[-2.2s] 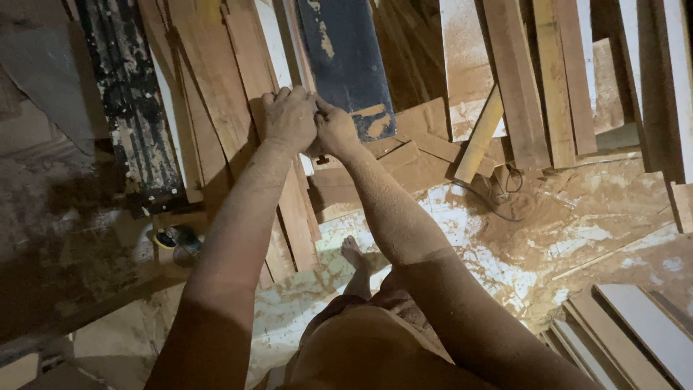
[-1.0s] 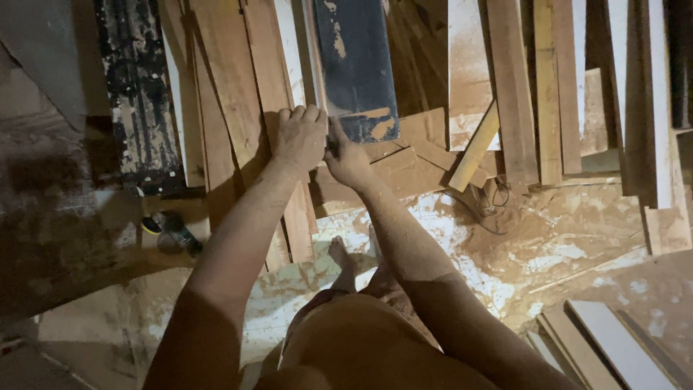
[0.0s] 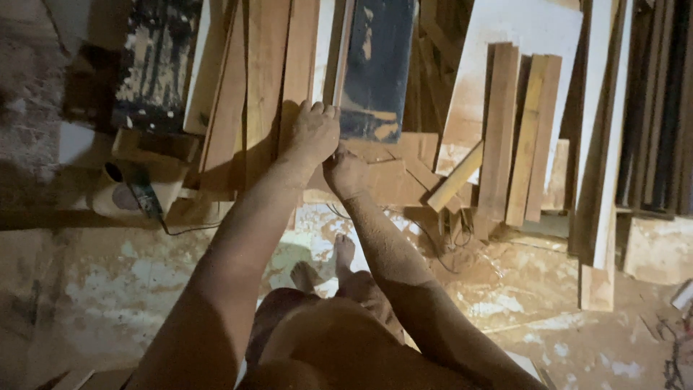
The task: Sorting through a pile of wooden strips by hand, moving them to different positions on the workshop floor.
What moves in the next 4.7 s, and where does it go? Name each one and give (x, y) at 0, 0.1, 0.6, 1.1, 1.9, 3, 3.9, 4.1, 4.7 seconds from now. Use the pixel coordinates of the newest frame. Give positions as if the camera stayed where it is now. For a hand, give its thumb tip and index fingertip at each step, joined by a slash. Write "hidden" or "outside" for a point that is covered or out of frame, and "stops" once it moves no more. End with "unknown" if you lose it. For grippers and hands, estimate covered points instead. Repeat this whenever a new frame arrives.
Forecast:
long reddish-brown wooden strip: (343, 60) (342, 64) (327, 125) (313, 190) (242, 199) (223, 111) (206, 144) stops
flat brown wooden strip: (498, 130) (498, 130) (498, 130) (498, 130) (498, 130) (498, 130) (497, 133) (500, 147) (428, 205)
left hand: (337, 128)/(337, 121) (337, 137)/(335, 134) (331, 205)/(327, 205) (311, 292)/(302, 263) (251, 290)/(250, 287) (243, 146)/(213, 117) (246, 261)/(209, 247) (275, 267)/(249, 243) (272, 292)/(255, 264)
right hand: (328, 160)/(331, 165) (325, 167)/(330, 172) (316, 237)/(320, 246) (295, 330)/(301, 318) (288, 365)/(292, 340) (462, 255)/(469, 249) (480, 200)/(487, 198) (479, 212)/(475, 225) (423, 291)/(428, 282)

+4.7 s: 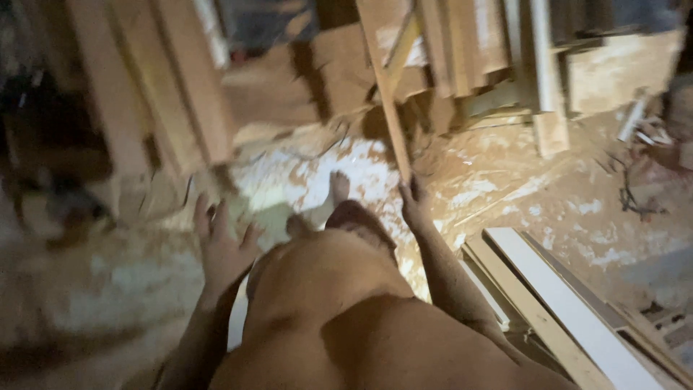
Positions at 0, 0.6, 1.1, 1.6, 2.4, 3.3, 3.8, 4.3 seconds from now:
flat brown wooden strip: (383, 87) (294, 113) (309, 104) stops
light brown wooden strip: (435, 49) (435, 49) (440, 1) (463, 4) (294, 156) (226, 91) (219, 24) outside
left hand: (252, 221)/(222, 198) (263, 249)/(233, 239) (289, 253)/(259, 250) (284, 253)/(256, 245) (232, 266)/(206, 250) (216, 278)/(192, 266) (228, 250)/(211, 235) (263, 145)/(248, 100)
right hand: (402, 180)/(406, 171) (356, 147)/(362, 123) (440, 70)/(446, 58) (455, 78)/(454, 78) (324, 203)/(322, 182) (266, 157)/(263, 142) (255, 104)/(254, 102) (241, 54)/(245, 56)

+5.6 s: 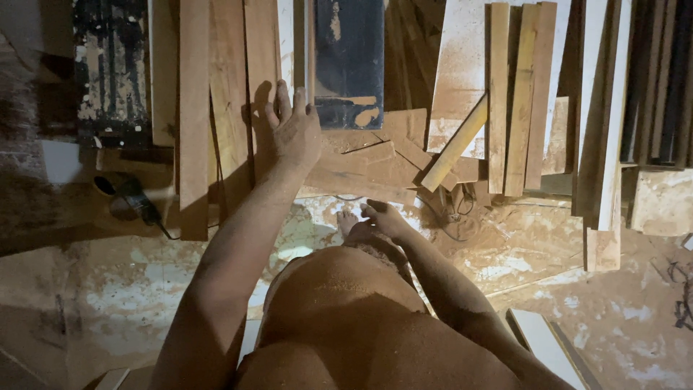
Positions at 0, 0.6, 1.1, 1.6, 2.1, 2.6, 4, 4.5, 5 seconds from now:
light brown wooden strip: (311, 54) (313, 47) (313, 35) (312, 28) (312, 49) (311, 73) (310, 175) (348, 275) (336, 186)
left hand: (312, 127)/(312, 112) (308, 99)/(313, 89) (310, 79)/(311, 66) (309, 68)/(309, 56) (313, 110)/(311, 93) (318, 157)/(317, 142) (312, 224)/(320, 214) (342, 321)/(336, 290) (346, 227)/(313, 187)
right hand: (363, 203)/(370, 200) (384, 206)/(382, 209) (401, 214)/(399, 216) (406, 224)/(406, 225) (400, 225)/(408, 224) (328, 149)/(322, 151) (313, 275)/(304, 282) (332, 326)/(344, 284) (339, 269)/(345, 249)

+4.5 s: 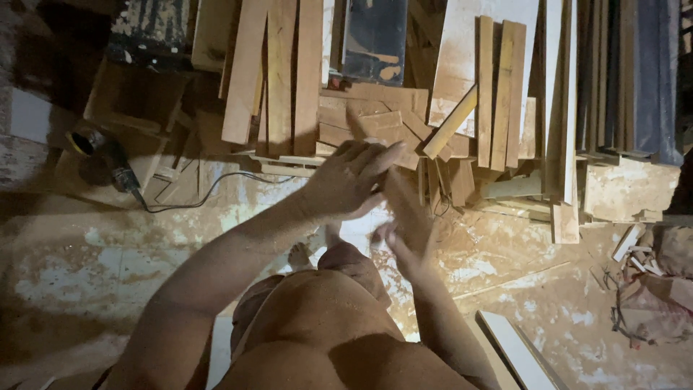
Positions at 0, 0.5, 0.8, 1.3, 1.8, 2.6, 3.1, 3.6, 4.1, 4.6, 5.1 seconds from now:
light brown wooden strip: (388, 175) (357, 131) (346, 91) (346, 65) (343, 45) (347, 13) (346, 19) (350, 8) (349, 0) (347, 4) (354, 1)
left hand: (398, 188)/(400, 150) (377, 149)/(349, 112) (364, 179)/(345, 137) (358, 195)/(349, 151) (346, 180)/(345, 137) (339, 126)/(339, 117) (341, 95)/(341, 85) (342, 65)/(342, 49) (341, 46)/(341, 30) (339, 56)/(341, 28) (348, 63)/(348, 55)
right hand: (366, 230)/(384, 183) (354, 208)/(357, 196) (332, 182)/(329, 172) (335, 140)/(332, 130) (336, 107)/(334, 107) (338, 65)/(340, 63) (357, 163)/(357, 163) (367, 165)/(369, 165) (372, 163)/(371, 162) (379, 172)/(379, 173) (365, 91)/(362, 87)

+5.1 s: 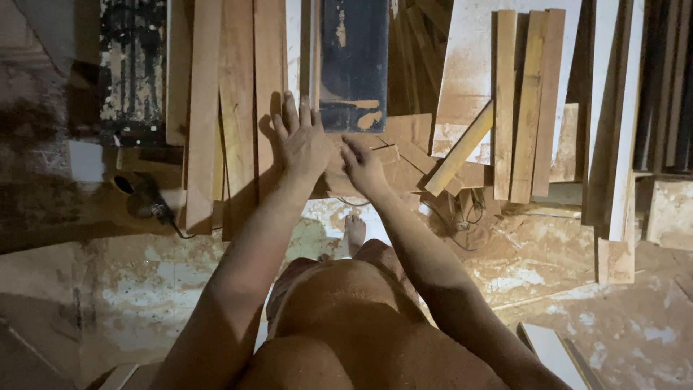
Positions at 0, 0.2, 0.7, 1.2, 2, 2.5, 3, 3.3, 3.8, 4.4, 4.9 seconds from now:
long reddish-brown wooden strip: (204, 115) (204, 115) (204, 115) (204, 115) (204, 115) (204, 115) (204, 115) (204, 115) (204, 115) (229, 121) (214, 106)
light brown wooden strip: (316, 56) (315, 58) (318, 59) (321, 74) (323, 165) (366, 230) (376, 239) (395, 245) (328, 137) (286, 87) (248, 77)
stack of long wooden planks: (238, 114) (238, 114) (238, 114) (238, 114) (238, 114) (238, 114) (238, 114) (238, 114) (238, 114) (260, 121) (233, 107)
left hand: (318, 123)/(318, 113) (319, 130)/(315, 118) (317, 211)/(316, 188) (258, 287)/(250, 266) (298, 299)/(295, 280) (373, 268)/(368, 261) (397, 286)/(395, 281) (419, 289)/(424, 280) (320, 204)/(281, 184) (202, 170)/(214, 170) (201, 149)/(208, 149)
right hand: (342, 147)/(343, 138) (319, 124)/(320, 114) (309, 126)/(317, 121) (317, 136)/(320, 131) (315, 281)/(322, 262) (377, 350)/(387, 339) (443, 339)/(445, 328) (475, 328)/(483, 311) (357, 252)/(371, 224) (276, 172)/(308, 150) (234, 157)/(255, 147)

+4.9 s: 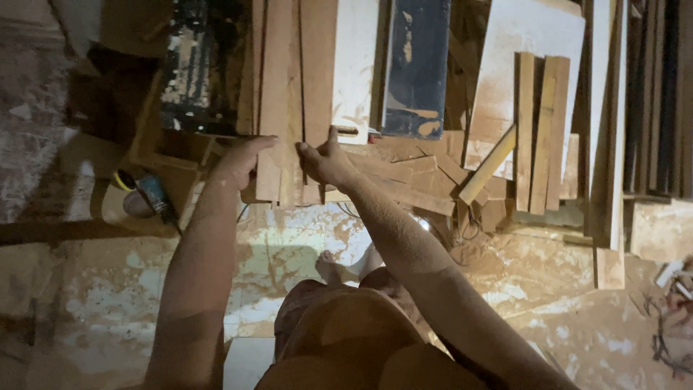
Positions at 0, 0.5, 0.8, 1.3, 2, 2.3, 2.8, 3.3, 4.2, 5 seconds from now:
long reddish-brown wooden strip: (275, 100) (254, 119) stops
light brown wooden strip: (318, 76) (310, 115) stops
yellowish wooden strip: (544, 134) (544, 134) (544, 134) (571, 143) (561, 202) (468, 217) (393, 183) (396, 146) (397, 88) (421, 233)
stack of long wooden planks: (293, 103) (278, 121) stops
left hand: (281, 135)/(279, 138) (243, 213)/(242, 219) (275, 290)/(275, 301) (322, 342)/(318, 356) (295, 348)/(289, 350) (280, 371)/(268, 380) (281, 374)/outside (286, 350)/(285, 371) (298, 355)/(298, 376) (289, 367)/(280, 384)
right hand: (303, 148)/(318, 142) (379, 234)/(381, 226) (518, 206)/(532, 205) (543, 189)/(546, 197) (515, 261)/(500, 267) (444, 281)/(435, 269) (378, 245)/(377, 222) (381, 208)/(379, 187) (393, 121)/(391, 109) (406, 308)/(424, 276)

